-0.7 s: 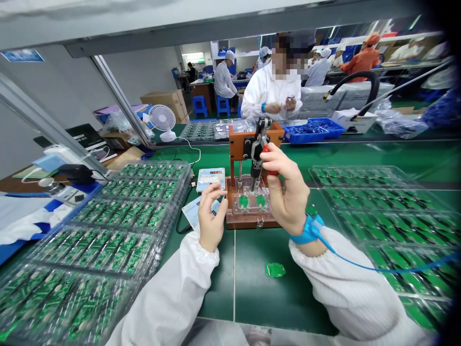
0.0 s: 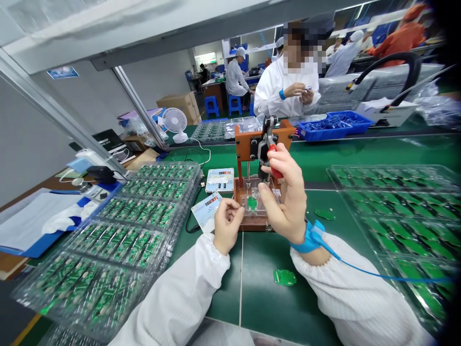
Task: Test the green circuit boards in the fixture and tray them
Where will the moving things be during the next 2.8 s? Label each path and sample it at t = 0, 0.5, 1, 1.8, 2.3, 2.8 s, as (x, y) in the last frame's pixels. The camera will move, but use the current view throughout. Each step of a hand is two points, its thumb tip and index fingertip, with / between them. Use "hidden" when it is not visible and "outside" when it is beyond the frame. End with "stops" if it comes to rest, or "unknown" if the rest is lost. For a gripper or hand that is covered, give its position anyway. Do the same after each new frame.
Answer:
left hand: (244, 207)/(237, 212) (251, 212)/(232, 224) (226, 216)/(226, 186) (221, 218)/(220, 184) (216, 220)/(217, 186) (216, 221)/(218, 186)

